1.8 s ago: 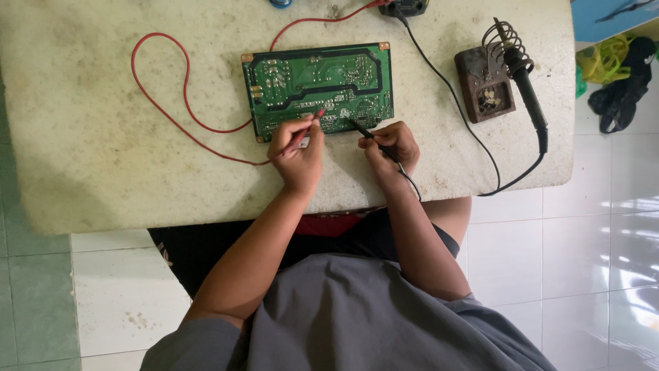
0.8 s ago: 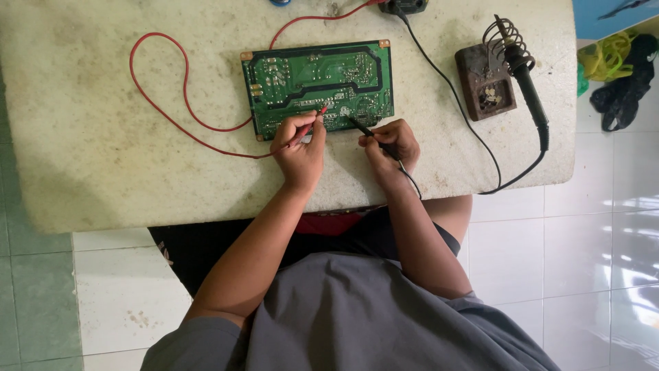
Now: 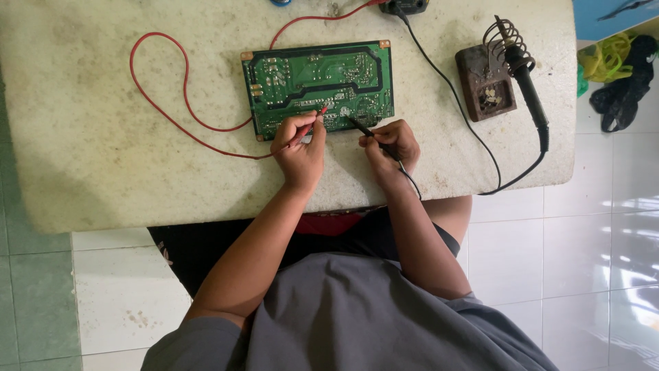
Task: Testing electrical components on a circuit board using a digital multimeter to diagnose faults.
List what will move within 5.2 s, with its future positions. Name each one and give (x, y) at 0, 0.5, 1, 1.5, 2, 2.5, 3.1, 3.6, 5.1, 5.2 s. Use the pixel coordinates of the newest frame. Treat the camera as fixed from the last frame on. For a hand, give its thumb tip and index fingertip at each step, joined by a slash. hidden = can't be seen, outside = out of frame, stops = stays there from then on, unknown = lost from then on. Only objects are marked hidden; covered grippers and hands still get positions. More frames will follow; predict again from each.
red multimeter probe: (304, 130) (304, 130) (304, 131) (304, 130) (306, 131) (307, 130) (304, 132) (294, 143) (301, 142) (300, 142)
black multimeter probe: (374, 138) (374, 138) (374, 139) (375, 138) (369, 126) (363, 128) stops
left hand: (319, 116)/(315, 119) (319, 116)/(315, 119) (319, 115)/(315, 119) (319, 116)/(316, 119) (319, 119)/(317, 121) (321, 119)/(318, 122) (320, 120)/(316, 121) (312, 133)/(308, 132) (316, 130)/(314, 133) (316, 130)/(314, 133)
right hand: (371, 137)/(377, 143) (371, 137)/(378, 143) (371, 138)/(377, 142) (371, 139)/(378, 143) (370, 125)/(373, 126) (362, 128)/(369, 135) stops

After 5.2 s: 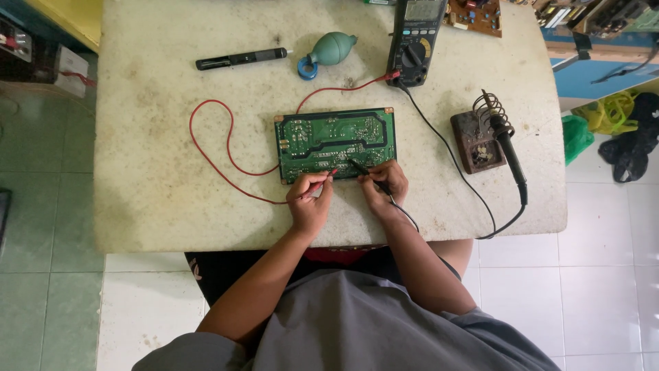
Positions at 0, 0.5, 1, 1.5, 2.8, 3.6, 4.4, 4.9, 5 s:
red multimeter probe: (317, 185) (318, 185) (317, 185) (317, 185) (264, 156) stops
left hand: (331, 176)/(329, 179) (331, 177)/(328, 179) (331, 176)/(329, 180) (331, 177)/(329, 179) (278, 146)/(272, 148) stops

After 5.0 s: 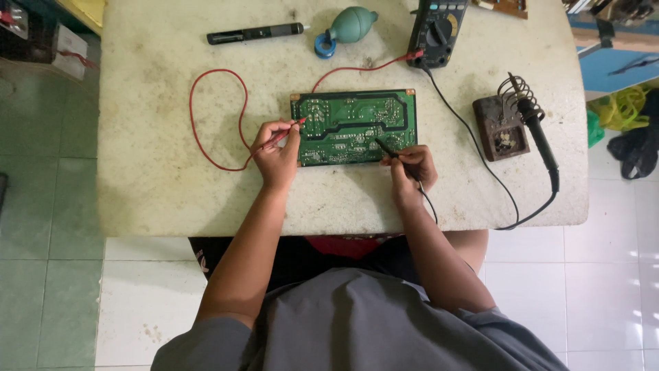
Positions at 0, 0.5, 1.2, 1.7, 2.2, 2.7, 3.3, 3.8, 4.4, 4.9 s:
black multimeter probe: (397, 158) (336, 140) (334, 140) (334, 140) (333, 140) (333, 139) (333, 139) (334, 139) (334, 139) (339, 142)
right hand: (394, 157)/(398, 163) (335, 143)/(340, 146) (331, 140)/(335, 142) (332, 141)/(335, 143) (333, 140)/(336, 143) (332, 139)/(336, 143) (331, 139)/(335, 143) (331, 139)/(335, 144) (332, 140)/(337, 144) (337, 142)/(344, 149)

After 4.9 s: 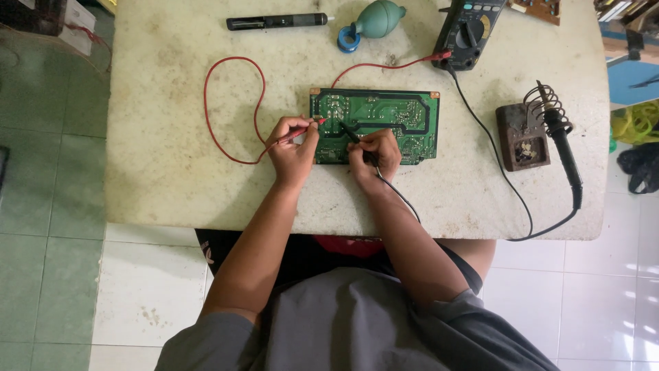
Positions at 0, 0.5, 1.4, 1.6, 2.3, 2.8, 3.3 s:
red multimeter probe: (300, 132) (299, 131) (299, 131) (299, 131) (293, 130) (275, 116) (278, 97)
black multimeter probe: (358, 142) (358, 142) (357, 142) (357, 141) (374, 145) (492, 151) (481, 139)
left hand: (316, 124)/(310, 125) (316, 125)/(311, 125) (316, 124)/(310, 126) (316, 124)/(311, 126) (307, 120)/(300, 122) (290, 106)/(284, 107) (291, 92)/(292, 96)
right hand: (356, 142)/(363, 150) (357, 142)/(362, 149) (359, 143)/(363, 148) (357, 141)/(363, 148) (374, 144)/(378, 151) (500, 155)/(498, 157) (480, 142)/(478, 142)

